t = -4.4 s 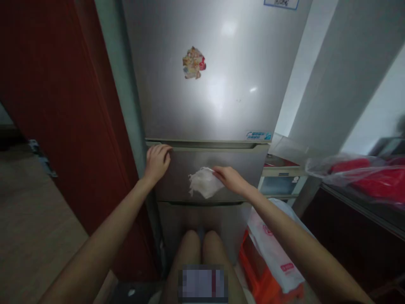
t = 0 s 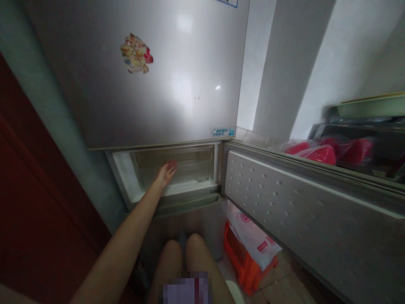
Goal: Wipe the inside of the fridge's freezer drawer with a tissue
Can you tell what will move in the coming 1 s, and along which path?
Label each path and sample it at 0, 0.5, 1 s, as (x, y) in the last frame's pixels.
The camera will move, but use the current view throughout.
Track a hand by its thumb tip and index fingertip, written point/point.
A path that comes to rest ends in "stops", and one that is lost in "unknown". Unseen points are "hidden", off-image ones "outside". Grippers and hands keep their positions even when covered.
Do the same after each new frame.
white tissue: hidden (230, 231) (213, 219)
left hand: (171, 165)/(172, 162) (172, 163)/(176, 161) (172, 154)/(174, 152)

